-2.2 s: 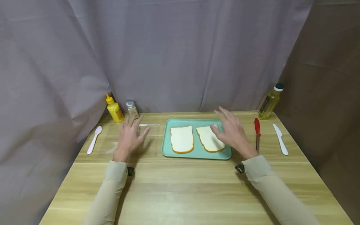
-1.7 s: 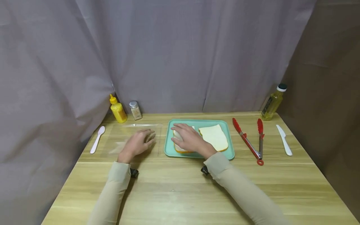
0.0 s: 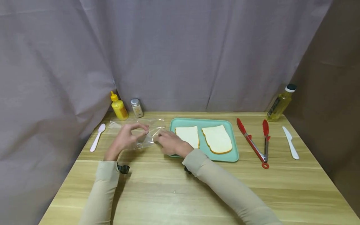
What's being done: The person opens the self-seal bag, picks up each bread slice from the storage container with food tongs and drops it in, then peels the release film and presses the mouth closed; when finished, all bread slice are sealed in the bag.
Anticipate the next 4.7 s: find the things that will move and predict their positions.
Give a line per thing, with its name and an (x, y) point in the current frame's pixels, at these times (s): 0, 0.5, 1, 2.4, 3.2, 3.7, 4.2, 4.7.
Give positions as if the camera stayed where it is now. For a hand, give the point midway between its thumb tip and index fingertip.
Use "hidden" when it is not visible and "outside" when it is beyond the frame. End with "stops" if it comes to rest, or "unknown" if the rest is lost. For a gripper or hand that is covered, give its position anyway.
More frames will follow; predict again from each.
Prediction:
red-tipped metal food tongs: (259, 142) (259, 142) (259, 142) (259, 142) (261, 136) (254, 134) (242, 143) (234, 147)
right hand: (166, 144) (170, 139) (194, 125) (265, 138) (266, 137) (260, 141) (249, 152) (240, 153)

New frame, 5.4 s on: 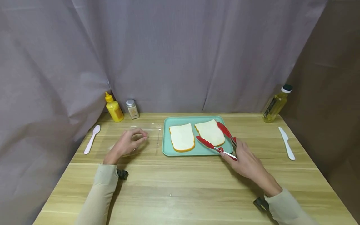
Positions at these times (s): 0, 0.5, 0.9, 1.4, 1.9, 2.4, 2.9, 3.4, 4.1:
red-tipped metal food tongs: (227, 144) (228, 146) (229, 143) (231, 139) (220, 133) (206, 131) (192, 135) (187, 137) (186, 139)
white bread slice: (210, 133) (210, 133) (210, 131) (211, 127) (199, 122) (184, 122) (170, 130) (164, 134) (162, 137)
right hand: (234, 144) (232, 147) (234, 146) (236, 143) (227, 135) (213, 132) (200, 135) (195, 138) (195, 139)

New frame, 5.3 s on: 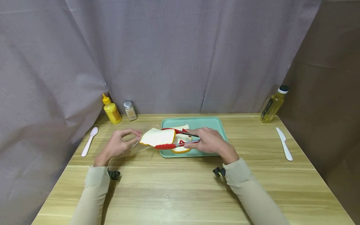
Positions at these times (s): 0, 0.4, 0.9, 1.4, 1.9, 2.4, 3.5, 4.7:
red-tipped metal food tongs: (182, 138) (183, 137) (181, 139) (183, 137) (184, 138) (177, 137) (169, 140) (161, 142)
white bread slice: (158, 137) (159, 136) (157, 139) (157, 137) (159, 138) (153, 138) (149, 139) (142, 142)
right hand: (190, 138) (192, 137) (188, 140) (190, 138) (192, 138) (185, 138) (178, 141) (169, 143)

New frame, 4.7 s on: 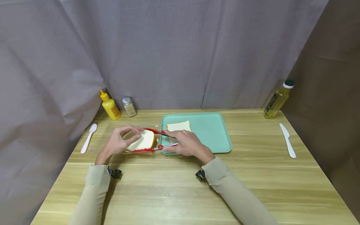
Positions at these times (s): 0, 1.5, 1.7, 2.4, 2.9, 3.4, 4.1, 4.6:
red-tipped metal food tongs: (160, 140) (152, 139) (151, 138) (147, 138) (146, 136) (146, 136) (150, 136) (162, 137)
white bread slice: (141, 140) (134, 138) (133, 138) (128, 136) (123, 134) (126, 137) stops
right hand: (169, 141) (160, 139) (159, 138) (155, 137) (154, 136) (155, 135) (157, 136) (170, 138)

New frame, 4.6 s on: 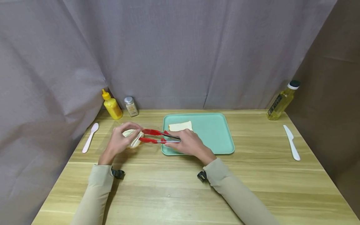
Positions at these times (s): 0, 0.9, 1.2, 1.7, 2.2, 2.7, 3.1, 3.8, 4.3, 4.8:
red-tipped metal food tongs: (164, 137) (193, 141) (196, 143) (210, 141) (208, 140) (210, 137) (210, 132) (209, 133) (203, 135) (196, 137)
white bread slice: (182, 134) (182, 134) (182, 136) (184, 130) (184, 129) (185, 127) (184, 123) (180, 127) (173, 129) (166, 134)
left hand: (147, 130) (146, 126) (145, 126) (143, 124) (144, 126) (150, 133) stops
right hand: (172, 139) (201, 142) (204, 144) (218, 142) (217, 140) (219, 138) (219, 133) (218, 135) (212, 136) (205, 139)

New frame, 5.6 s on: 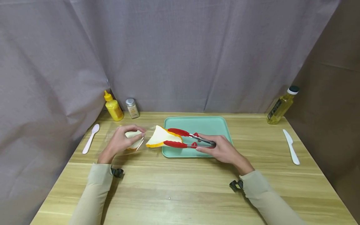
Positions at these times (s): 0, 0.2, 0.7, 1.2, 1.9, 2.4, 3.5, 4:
red-tipped metal food tongs: (193, 140) (191, 140) (190, 139) (182, 138) (173, 137) (166, 137) (157, 137) (153, 137)
white bread slice: (163, 137) (160, 137) (159, 138) (152, 137) (143, 138) (138, 137) (133, 135) (129, 135)
right hand: (203, 142) (200, 141) (198, 141) (191, 139) (182, 139) (176, 139) (166, 138) (162, 138)

